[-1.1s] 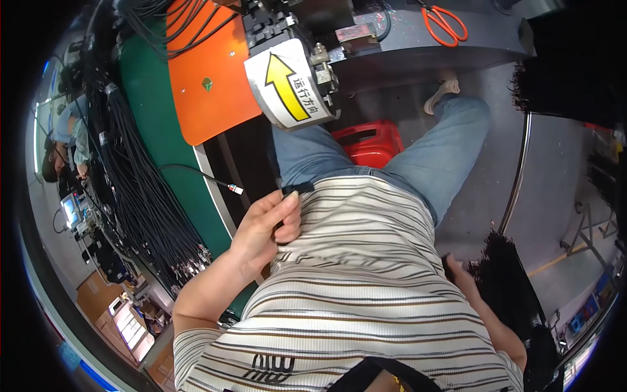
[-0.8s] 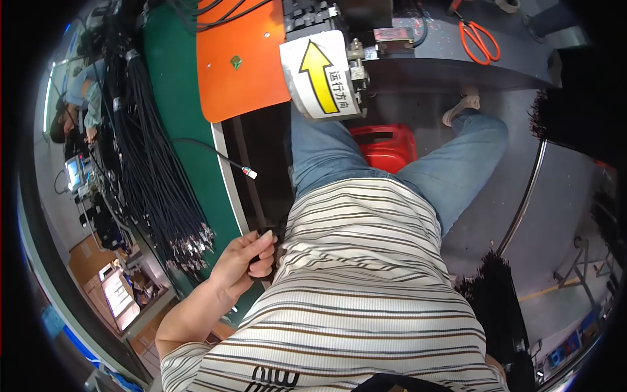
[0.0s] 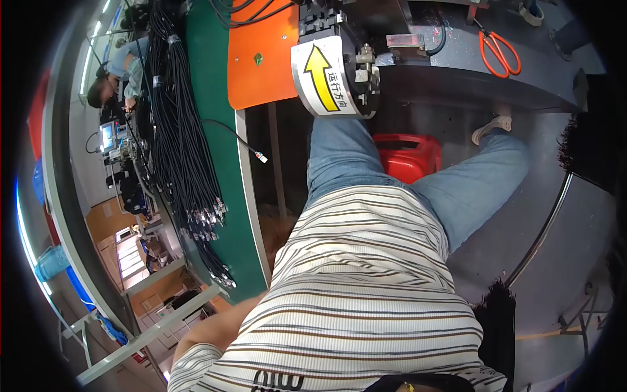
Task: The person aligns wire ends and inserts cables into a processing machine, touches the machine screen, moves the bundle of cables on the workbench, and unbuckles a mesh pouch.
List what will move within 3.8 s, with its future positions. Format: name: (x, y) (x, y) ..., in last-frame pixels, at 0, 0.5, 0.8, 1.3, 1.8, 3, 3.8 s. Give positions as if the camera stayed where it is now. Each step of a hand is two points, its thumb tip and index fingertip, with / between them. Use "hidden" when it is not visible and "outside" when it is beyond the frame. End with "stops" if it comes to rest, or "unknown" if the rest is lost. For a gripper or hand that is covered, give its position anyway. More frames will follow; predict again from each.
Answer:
black mesh pouch with buckle strap: hidden hidden hidden hidden (302, 310) (221, 339) (203, 285)
left hand: (293, 290)/(291, 276) (302, 302)/(302, 285) (308, 306)/(309, 289) (326, 324)/(327, 305) (291, 353)/(300, 334) (202, 384)/(189, 368) (209, 334)/(198, 315)
right hand: (434, 301)/(429, 303) (444, 284)/(442, 285) (451, 273)/(450, 273) (468, 250)/(469, 250) (479, 224)/(481, 223) (230, 317)/(244, 281) (215, 278)/(202, 242)

